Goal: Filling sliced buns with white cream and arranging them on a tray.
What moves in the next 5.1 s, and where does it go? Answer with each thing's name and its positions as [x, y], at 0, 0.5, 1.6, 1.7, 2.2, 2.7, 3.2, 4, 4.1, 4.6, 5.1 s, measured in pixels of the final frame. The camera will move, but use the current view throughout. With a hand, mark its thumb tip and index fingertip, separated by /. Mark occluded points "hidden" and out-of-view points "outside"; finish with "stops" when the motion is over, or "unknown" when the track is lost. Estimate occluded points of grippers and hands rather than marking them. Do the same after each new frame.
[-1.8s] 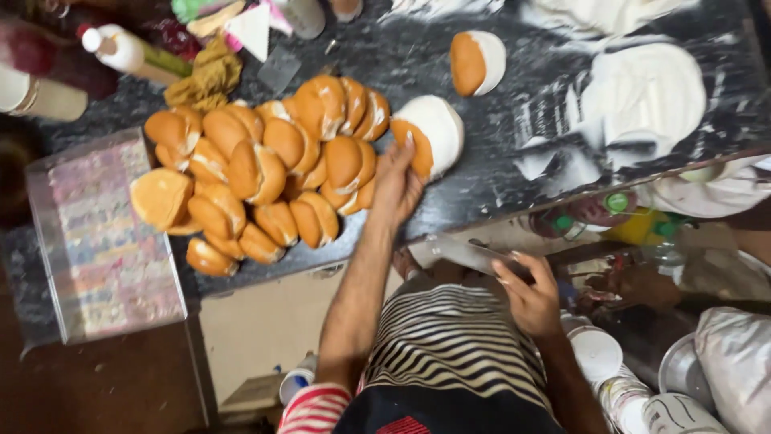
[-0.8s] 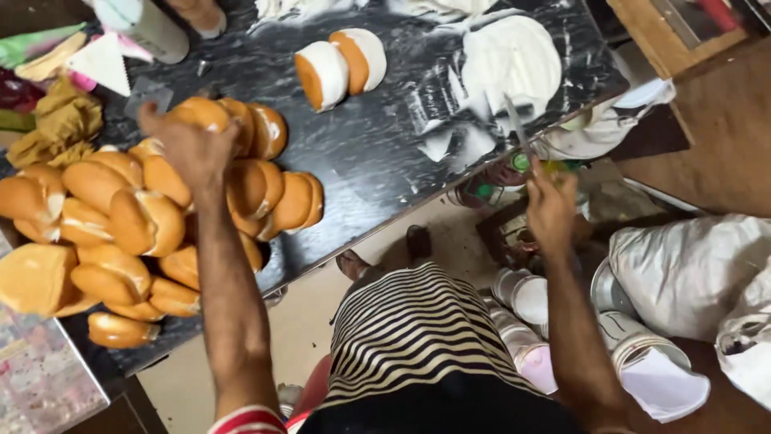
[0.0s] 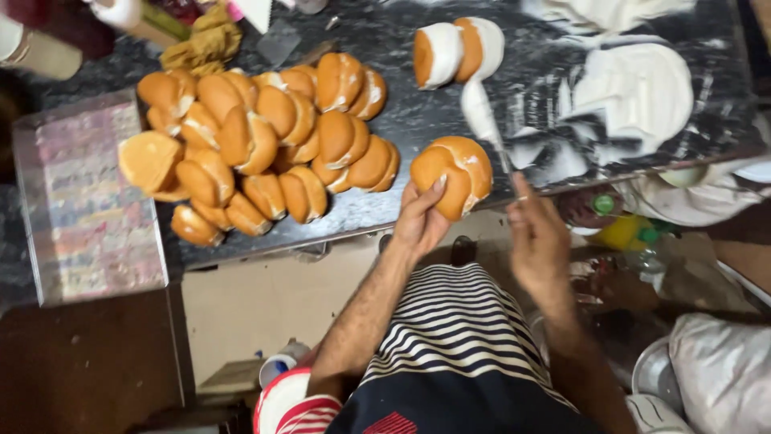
metal spatula with blue handle: [500, 154] [509, 199] [548, 199] [528, 196] [506, 165] [508, 228] [483, 230] [501, 234] [488, 247] [479, 214] [481, 234]
cream-filled bun: [452, 175] [455, 148] [488, 214] [487, 218] [470, 155] [426, 132] [444, 153] [429, 218] [421, 205] [434, 168] [412, 166]
left hand: [440, 181]/[445, 153] [474, 180]/[453, 132] [469, 214]/[478, 176] [461, 202]/[483, 188] [444, 171]/[468, 154] [437, 165]/[426, 128] [463, 184]/[441, 144] [393, 201]/[427, 197] [382, 199]/[413, 191] [412, 191]/[432, 169] [441, 198]/[416, 158]
right hand: [514, 212]/[521, 174] [506, 246]/[515, 209] [575, 243]/[571, 209] [553, 234]/[546, 206] [506, 215]/[519, 185] [514, 260]/[500, 256] [483, 265]/[483, 231] [511, 250]/[503, 233] [496, 261]/[489, 250] [479, 246]/[485, 219] [484, 270]/[470, 251]

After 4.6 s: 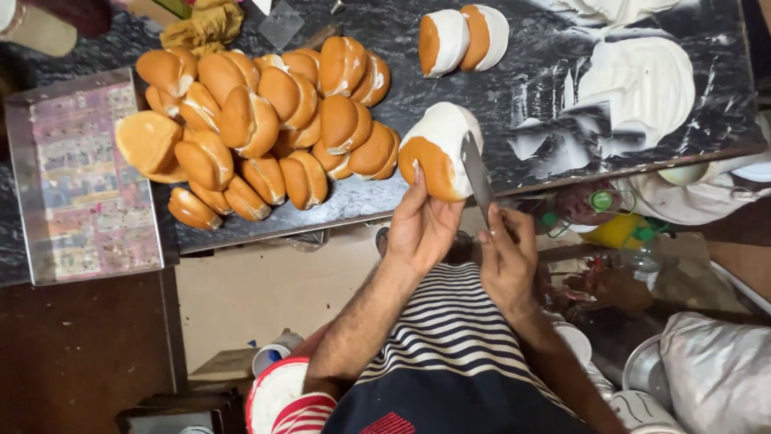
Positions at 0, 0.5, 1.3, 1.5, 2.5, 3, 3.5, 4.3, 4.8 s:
metal spatula with blue handle: [484, 199] [487, 218] [515, 188] [495, 196] [602, 266] [615, 267] [617, 125] [546, 185] [512, 206]
cream-filled bun: [441, 151] [418, 148] [474, 239] [449, 230] [408, 42] stops
cream-filled bun: [342, 66] [342, 66] [342, 66] [342, 66] [342, 66] [345, 54] [327, 54] [428, 160] [440, 127]
left hand: [418, 173]/[439, 152] [448, 181]/[423, 141] [442, 234]/[464, 214] [418, 212]/[444, 210] [396, 33]/[398, 38] [362, 41]/[321, 21] [349, 76]/[277, 32] [409, 166]/[414, 143] [442, 150]/[436, 114]
right hand: [483, 232]/[491, 204] [489, 255]/[474, 236] [539, 221]/[529, 193] [523, 220]/[511, 197] [579, 285]/[587, 265] [598, 286]/[598, 277] [610, 158]/[621, 134] [551, 190]/[543, 171] [519, 251]/[526, 219]

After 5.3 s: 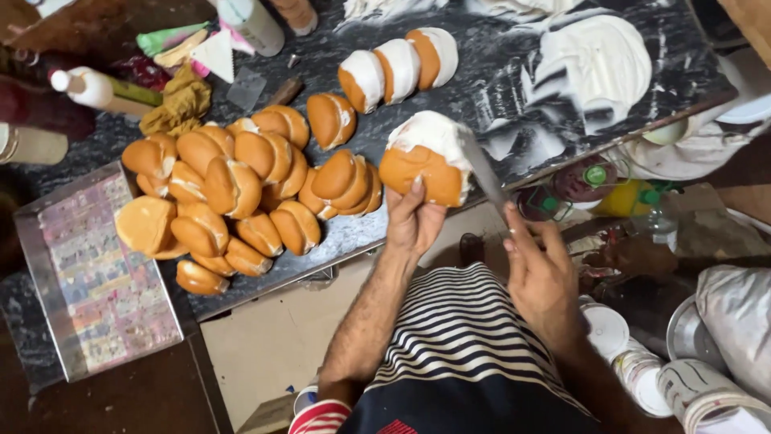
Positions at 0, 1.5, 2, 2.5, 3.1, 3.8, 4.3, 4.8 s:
metal spatula with blue handle: [498, 199] [476, 183] [485, 236] [476, 256] [508, 212] [485, 207] [523, 217] [503, 218]
cream-filled bun: [426, 160] [436, 165] [408, 163] [400, 170] [422, 162] [423, 177] [450, 207] [448, 215]
left hand: [422, 182]/[416, 148] [413, 183]/[433, 159] [427, 192]/[399, 155] [411, 195]/[397, 173] [403, 186]/[418, 163] [449, 201]/[416, 166] [439, 229]/[429, 185] [414, 200]/[443, 203]
right hand: [510, 243]/[507, 206] [481, 228]/[487, 195] [494, 256]/[477, 256] [489, 282]/[476, 253] [507, 255]/[511, 225] [492, 254]/[480, 250] [554, 257]/[537, 243] [519, 228]/[505, 212]

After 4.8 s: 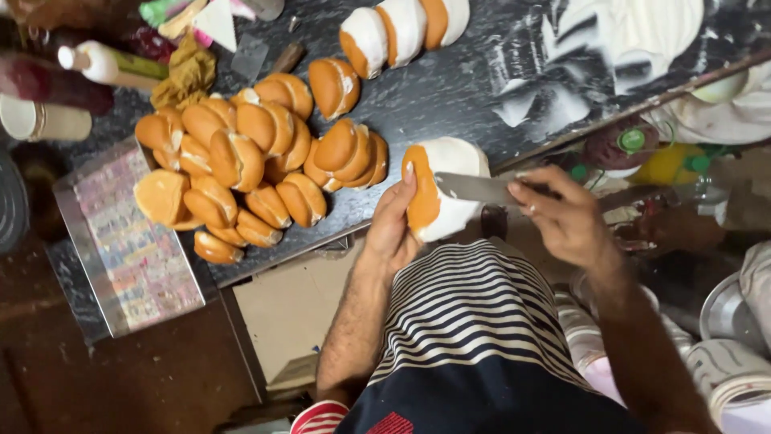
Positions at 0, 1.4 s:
metal spatula with blue handle: [506, 192] [595, 134]
cream-filled bun: [443, 189] [439, 88]
cream-filled bun: [345, 148] [337, 175]
left hand: [409, 173]/[441, 175] [316, 181]/[315, 152]
right hand: [524, 202]/[508, 185] [598, 134]/[597, 123]

